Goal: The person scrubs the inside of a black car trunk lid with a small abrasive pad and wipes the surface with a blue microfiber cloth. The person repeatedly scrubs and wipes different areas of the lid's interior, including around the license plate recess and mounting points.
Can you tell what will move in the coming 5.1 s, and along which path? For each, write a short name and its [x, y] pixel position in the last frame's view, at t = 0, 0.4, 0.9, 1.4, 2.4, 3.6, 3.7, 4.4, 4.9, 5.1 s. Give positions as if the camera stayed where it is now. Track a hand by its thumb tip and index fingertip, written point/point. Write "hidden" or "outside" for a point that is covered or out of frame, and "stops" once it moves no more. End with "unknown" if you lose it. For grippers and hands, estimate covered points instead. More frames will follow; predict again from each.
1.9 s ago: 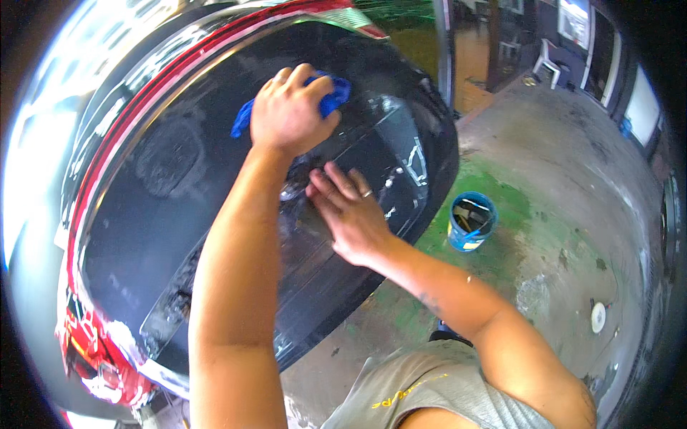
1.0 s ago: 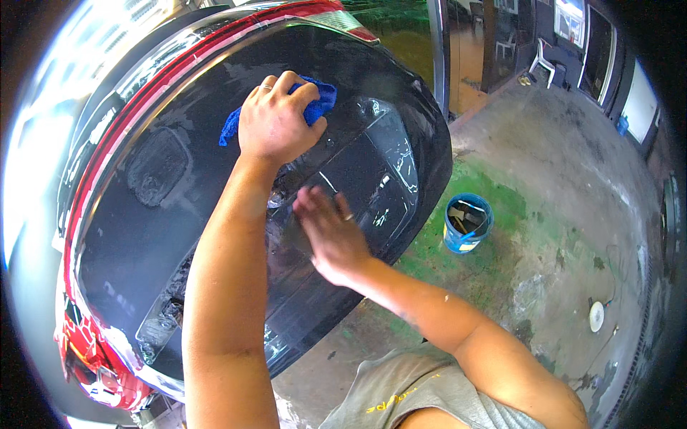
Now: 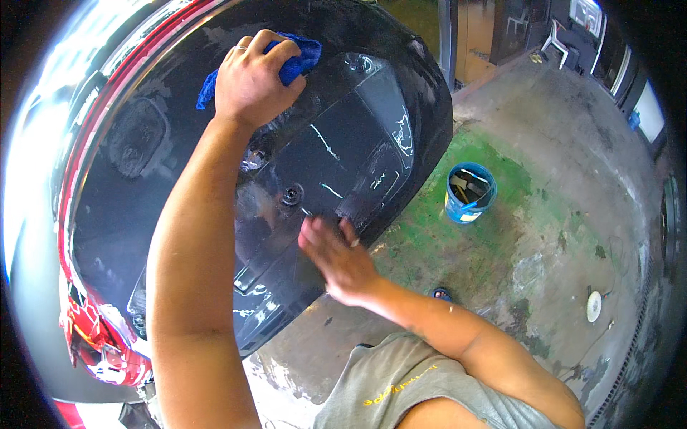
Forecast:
blue microfiber cloth: [268, 64] [182, 97] [184, 96] [185, 94] [182, 98] [185, 97] [183, 98] [188, 96] [183, 100] [182, 101]
small olive abrasive pad: [317, 253] [333, 267] [377, 230] [347, 278] [390, 100] [390, 137] [393, 140] [391, 71] [341, 265] [343, 269]
left hand: [291, 75]/[290, 52] [194, 100]/[186, 78] [202, 95]/[192, 73] [201, 94]/[189, 71] [197, 104]/[186, 80] [201, 99]/[189, 77] stops
right hand: [333, 249]/[316, 216] [344, 268]/[325, 232] [378, 240]/[372, 208] [361, 275]/[344, 246] [394, 126]/[387, 83] [386, 144]/[388, 106] [388, 142]/[392, 105] [396, 90]/[392, 54] [348, 273]/[332, 240] [354, 266]/[334, 239]

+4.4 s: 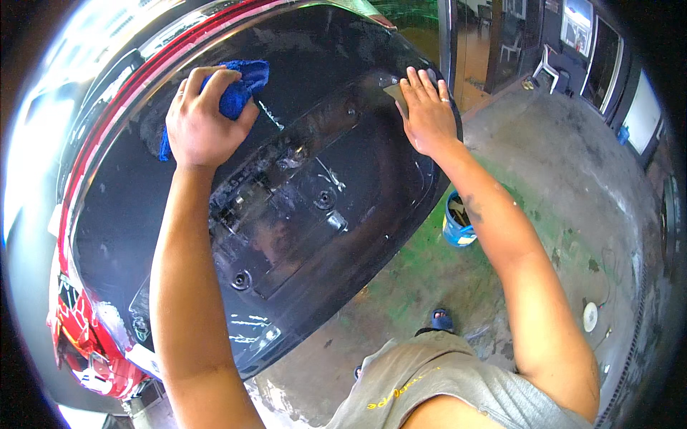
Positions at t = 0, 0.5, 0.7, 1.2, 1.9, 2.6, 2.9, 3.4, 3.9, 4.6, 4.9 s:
blue microfiber cloth: [228, 94] [222, 98] [219, 100] [227, 93] [302, 62] [352, 51] [363, 50] [353, 38] [359, 39] [358, 44] [363, 39]
small olive abrasive pad: [403, 95] [355, 276] [357, 279] [392, 211] [386, 249] [419, 204] [456, 149] [451, 167] [463, 155] [456, 121] [418, 58]
left hand: [243, 99]/[236, 73] [239, 97]/[231, 72] [238, 97]/[230, 72] [242, 98]/[233, 74] [316, 69]/[307, 49] [362, 57]/[355, 42] [367, 53]/[368, 41] [365, 39]/[361, 25] [370, 42]/[366, 27] [362, 49]/[360, 32] [370, 47]/[367, 28]
right hand: [407, 113]/[405, 80] [361, 285]/[349, 250] [366, 277]/[350, 250] [374, 236]/[377, 199] [376, 258]/[394, 223] [418, 198]/[434, 176] [447, 155]/[457, 137] [442, 177]/[457, 149] [456, 162]/[461, 137] [448, 130]/[447, 99] [420, 74]/[415, 52]

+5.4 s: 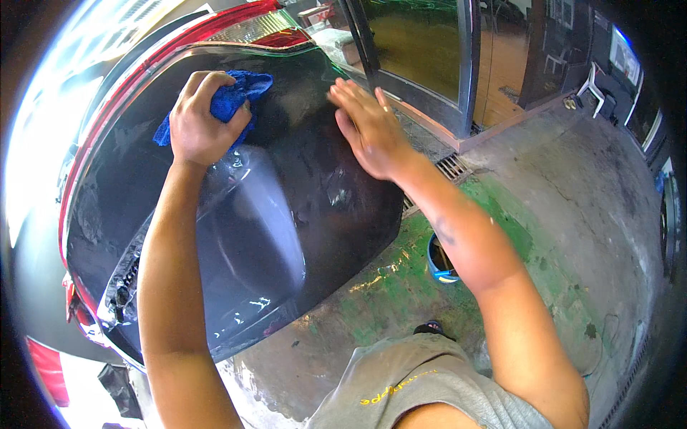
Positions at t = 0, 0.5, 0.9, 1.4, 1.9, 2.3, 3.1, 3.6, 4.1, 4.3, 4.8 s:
blue microfiber cloth: [223, 103] [222, 104] [221, 103] [219, 107] [218, 108] [220, 108] [211, 105] [235, 109] [242, 104] [241, 108] [236, 111]
small olive abrasive pad: [342, 109] [332, 120] [315, 122] [304, 172] [316, 260] [334, 231] [418, 207] [337, 174] [345, 119] [390, 201] [370, 163]
left hand: [238, 104]/[229, 80] [241, 103]/[231, 80] [248, 101]/[235, 77] [251, 104]/[237, 79] [254, 106]/[240, 80] [255, 106]/[260, 77] [259, 100]/[248, 92] [272, 104]/[260, 102] stops
right hand: [341, 138]/[341, 99] [325, 162]/[327, 114] [311, 162]/[312, 117] [304, 215]/[302, 161] [305, 264]/[302, 217] [326, 233]/[321, 203] [406, 214]/[411, 191] [326, 205]/[329, 159] [338, 159]/[343, 119] [376, 214]/[380, 175] [366, 179]/[365, 141]

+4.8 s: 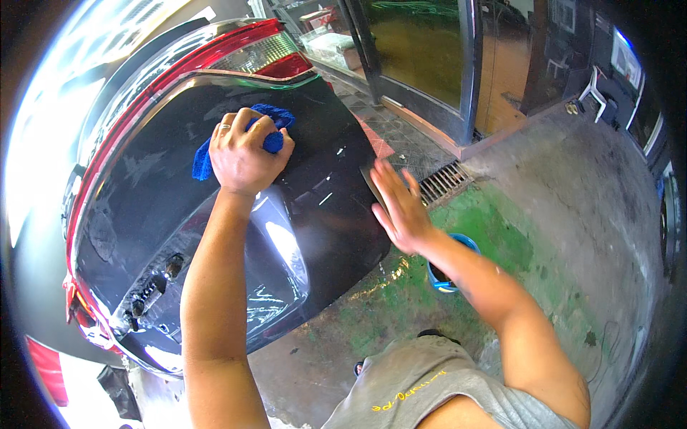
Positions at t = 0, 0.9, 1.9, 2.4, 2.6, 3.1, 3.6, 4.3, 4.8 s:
blue microfiber cloth: [249, 136] [250, 134] [249, 136] [255, 134] [254, 132] [249, 139] [253, 134] [252, 134] [264, 130]
small olive abrasive pad: [377, 187] [340, 231] [379, 192] [390, 227] [362, 155] [324, 221] [331, 269] [347, 135] [387, 246]
left hand: [282, 130]/[272, 129] [289, 129]/[279, 126] [288, 130]/[277, 129] [287, 128]/[276, 126] [288, 125]/[276, 122] [295, 125]/[282, 120] [296, 124]/[284, 121] [291, 124]/[279, 121] [303, 125]/[288, 114]
right hand: [372, 202]/[372, 166] [329, 228]/[339, 190] [366, 197]/[371, 161] [380, 238]/[378, 204] [350, 181]/[356, 147] [318, 240]/[321, 201] [315, 290]/[312, 254] [338, 154]/[345, 126] [367, 253]/[389, 233]

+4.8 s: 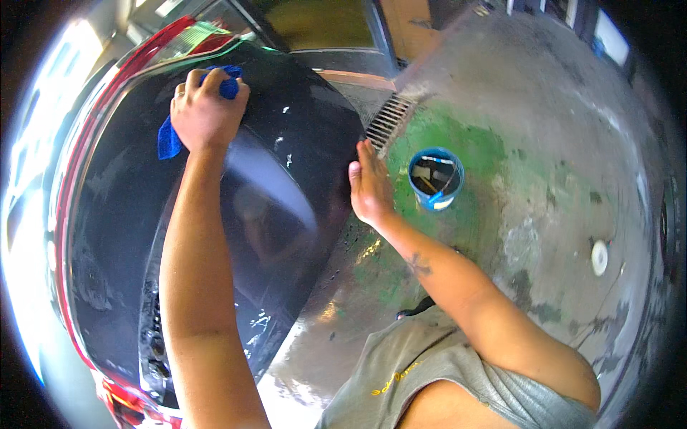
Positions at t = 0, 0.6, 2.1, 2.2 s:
small olive abrasive pad: [363, 161] [346, 217] [334, 116] [337, 121]
left hand: [239, 81]/[222, 80] [239, 91]/[223, 87] [228, 102]/[219, 101] [227, 102]/[218, 102]
right hand: [348, 176]/[359, 151] [335, 222]/[347, 193] [339, 141]/[328, 112] [340, 142]/[327, 114]

